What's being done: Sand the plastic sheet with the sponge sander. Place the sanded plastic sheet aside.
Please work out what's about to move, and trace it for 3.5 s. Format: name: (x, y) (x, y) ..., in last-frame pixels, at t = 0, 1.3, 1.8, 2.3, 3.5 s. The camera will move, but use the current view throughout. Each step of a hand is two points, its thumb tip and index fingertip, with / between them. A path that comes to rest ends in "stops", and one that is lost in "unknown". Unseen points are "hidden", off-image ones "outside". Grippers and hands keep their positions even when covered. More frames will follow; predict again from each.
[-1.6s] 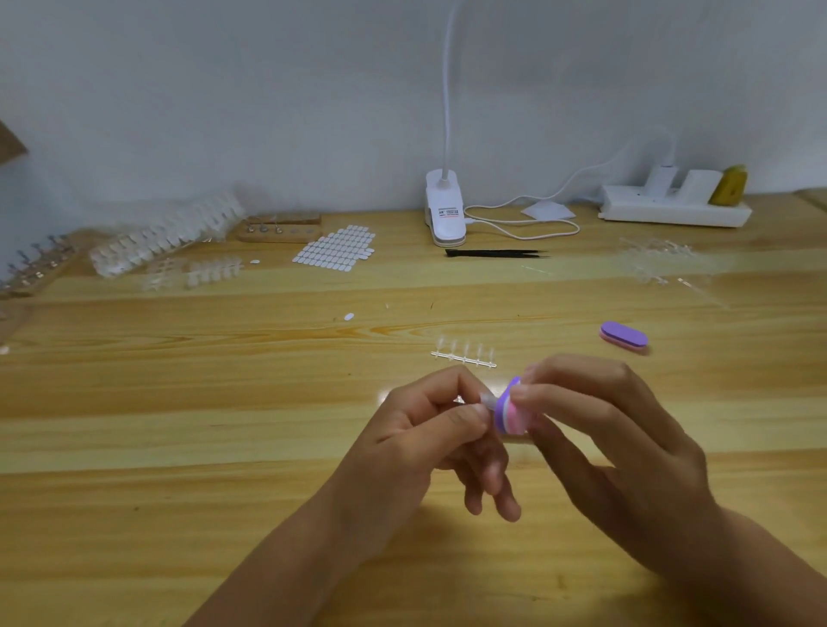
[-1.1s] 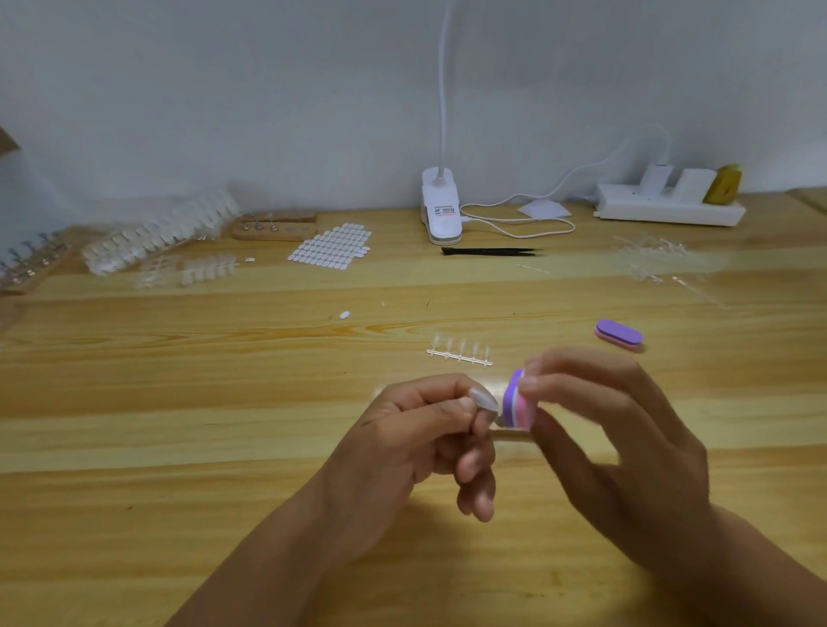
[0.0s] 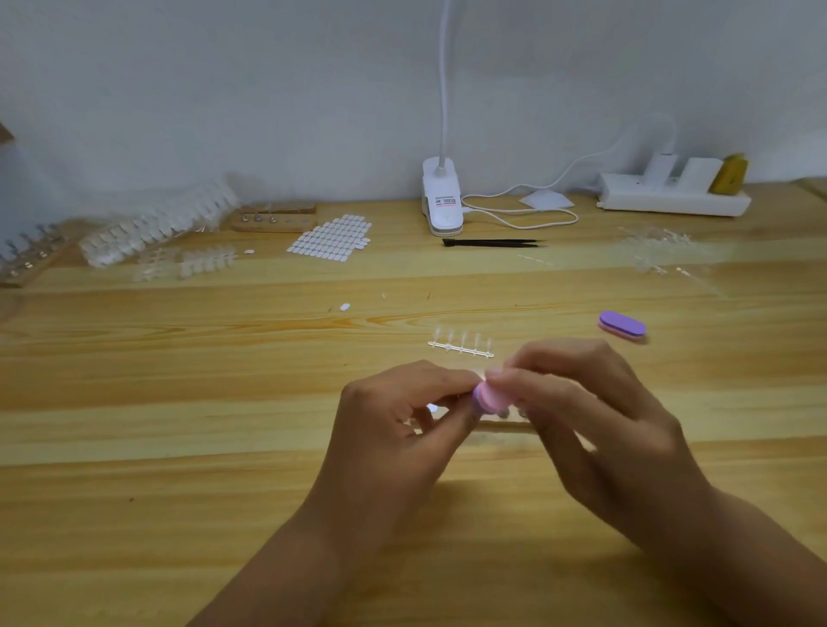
pink-topped sponge sander: (492, 397) (566, 358) (566, 358) (566, 358) hidden
wooden board with metal pegs: (498, 423) (543, 352) hidden hidden hidden
left hand: (488, 396)/(500, 388) (480, 386)/(470, 317) unknown
right hand: (530, 383)/(500, 357) (562, 396)/(567, 384) unknown

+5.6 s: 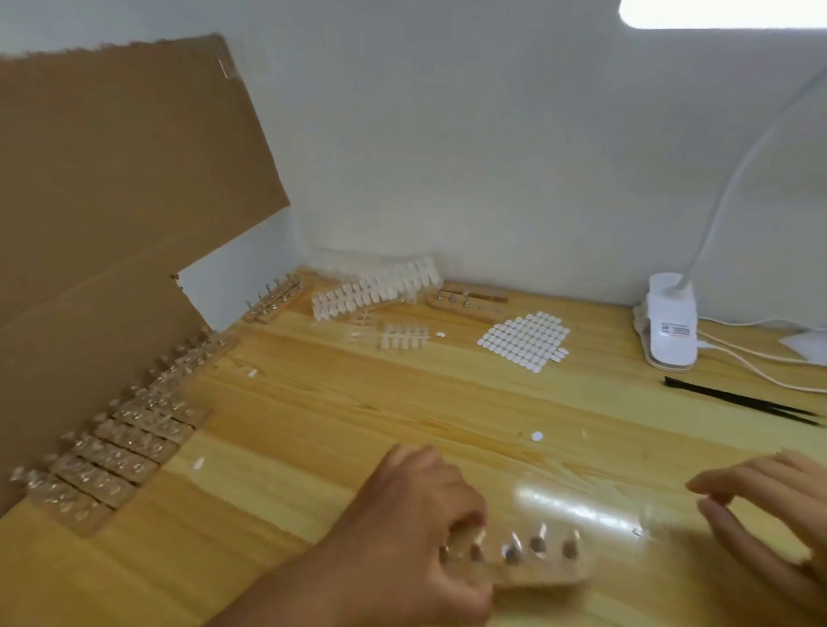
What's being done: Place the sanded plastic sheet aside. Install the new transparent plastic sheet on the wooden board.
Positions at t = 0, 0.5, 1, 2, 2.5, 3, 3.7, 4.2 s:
wooden board with metal pegs: hidden (557, 611) (557, 611) outside (692, 623) outside outside outside
clear plastic nail-tip strip: (649, 533) (649, 533) (649, 533) (683, 561) (703, 576) (714, 589) (702, 579) (702, 579)
clear plastic nail tip: hidden hidden hidden (730, 569) (757, 588) outside outside outside

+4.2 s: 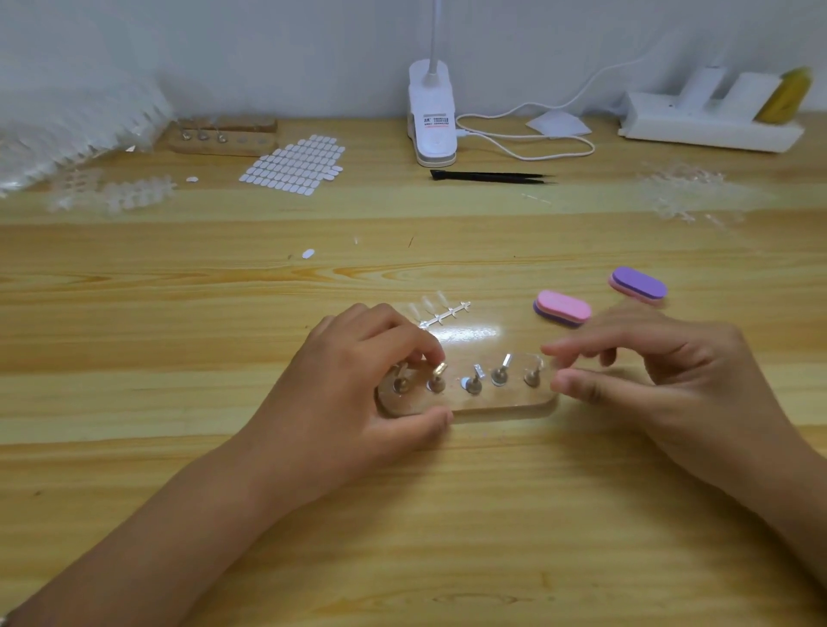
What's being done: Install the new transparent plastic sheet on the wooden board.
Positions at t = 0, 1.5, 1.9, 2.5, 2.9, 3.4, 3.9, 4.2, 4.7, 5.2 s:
wooden board with metal pegs: (469, 388) (470, 388) (472, 391) (472, 390) (486, 383) (485, 384) (487, 382) (482, 380) (471, 385) (471, 385)
clear plastic nail-tip strip: (442, 315) (442, 315) (430, 311) (449, 309) (458, 311) (470, 313) (484, 316) (466, 317) (436, 319) (448, 322)
clear plastic nail tip: (442, 300) (442, 300) (433, 295) (509, 292) (508, 356) stops
clear plastic nail tip: (428, 305) (428, 305) hidden hidden hidden hidden hidden hidden (450, 309) (469, 305)
left hand: (454, 415)/(447, 367) (458, 412)/(448, 363) (469, 413)/(445, 335) (476, 411)/(452, 330) (516, 374)/(502, 365) (521, 367)/(503, 367) (518, 366)/(496, 375) (525, 373)/(504, 369) (498, 441)/(445, 343) (490, 416)/(453, 333)
right hand: (554, 389)/(543, 357) (550, 339)/(549, 296) (443, 305)/(425, 290) (502, 299)/(511, 298) (510, 356)/(505, 354) (508, 357)/(507, 353) (499, 358)/(501, 360) (499, 349)/(496, 348) (451, 327)/(445, 303) (465, 300)/(466, 307)

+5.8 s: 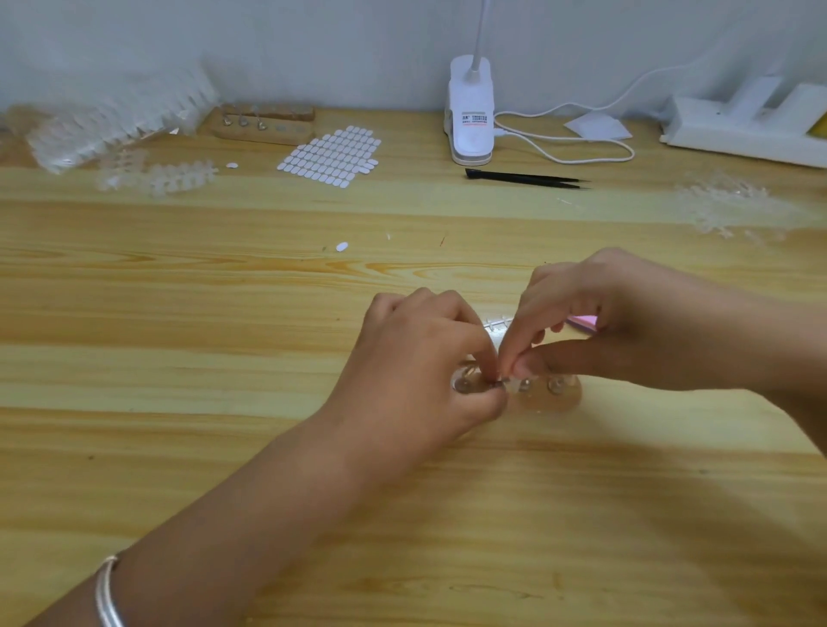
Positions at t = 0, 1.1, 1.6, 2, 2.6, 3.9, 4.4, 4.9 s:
clear plastic nail-tip strip: (496, 324) (496, 324) (466, 317) (467, 317) (480, 323) stops
clear plastic nail tip: hidden hidden hidden (474, 312) (474, 353) (468, 371) stops
clear nail tip with metal peg: hidden hidden hidden hidden hidden hidden (457, 311) (477, 260)
left hand: (516, 392)/(504, 379) (527, 383)/(517, 372) (542, 419)/(495, 337) (520, 409)/(486, 330) (496, 417)/(487, 346) (471, 378)/(470, 334) (469, 382)/(461, 343) (476, 383)/(464, 333)
right hand: (515, 379)/(500, 383) (495, 374)/(493, 369) (478, 323)/(462, 307) (478, 326)/(472, 318) (482, 359)/(476, 356) (475, 291)/(470, 296) (460, 323)/(455, 307) (475, 272)/(477, 261)

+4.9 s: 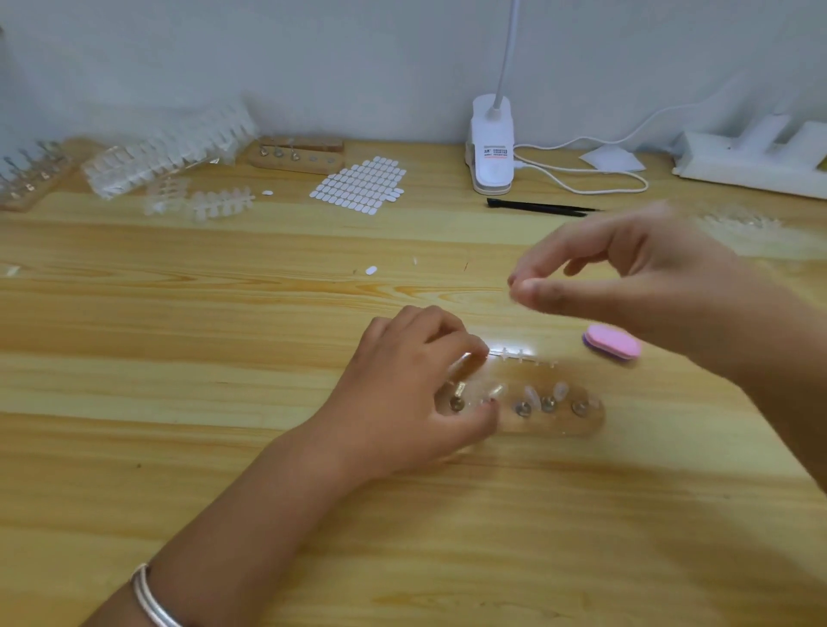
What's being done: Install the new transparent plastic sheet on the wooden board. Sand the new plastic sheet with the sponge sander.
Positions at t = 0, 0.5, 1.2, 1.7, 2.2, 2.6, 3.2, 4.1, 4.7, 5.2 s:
purple-topped sponge sander: (685, 319) (685, 319) (685, 319) (686, 327) (662, 365) (612, 406) (610, 418) (586, 475) (580, 430) (695, 319)
clear nail tip with metal peg: (513, 290) (459, 387) (456, 398) (459, 394) (552, 375) (569, 392) (560, 398) (549, 414) (552, 434) (542, 418)
left hand: (504, 404)/(490, 356) (468, 410)/(468, 389) (472, 411)/(468, 392) (464, 403)/(458, 403) (549, 400)/(565, 365) (570, 421)/(587, 359) (574, 433)/(572, 373) (567, 455)/(557, 390) (582, 473)/(577, 411) (572, 460)/(557, 395)
right hand: (513, 301)/(511, 290) (444, 384)/(461, 386) (454, 382)/(476, 392) (671, 316)/(675, 296) (630, 377)/(642, 333) (591, 413)/(604, 360) (592, 410)/(614, 372) (587, 453)/(589, 425) (582, 417)/(580, 400) (689, 334)/(693, 305)

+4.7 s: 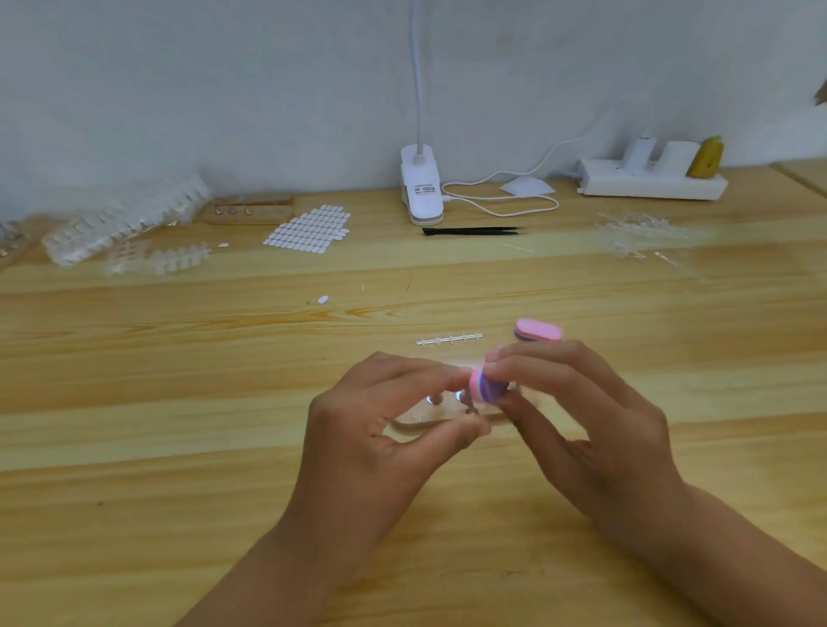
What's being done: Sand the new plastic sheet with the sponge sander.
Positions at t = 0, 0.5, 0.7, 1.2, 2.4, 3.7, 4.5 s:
pink-topped sponge sander: (539, 331) (539, 331) (539, 331) (485, 352) (496, 356) (472, 375) (477, 368)
purple-topped sponge sander: (488, 384) (571, 287) (601, 324) hidden (593, 323) stops
left hand: (497, 421)/(483, 369) (488, 412)/(469, 360) (483, 414)/(471, 365) (484, 418)/(472, 367) (496, 419)/(481, 367) (494, 422)/(475, 370) (483, 419)/(472, 379)
right hand: (501, 383)/(491, 364) (575, 302)/(571, 278) (594, 328)/(597, 316) (503, 366)/(492, 333) (509, 357)/(508, 323) (492, 371)/(480, 337) (507, 360)/(475, 336)

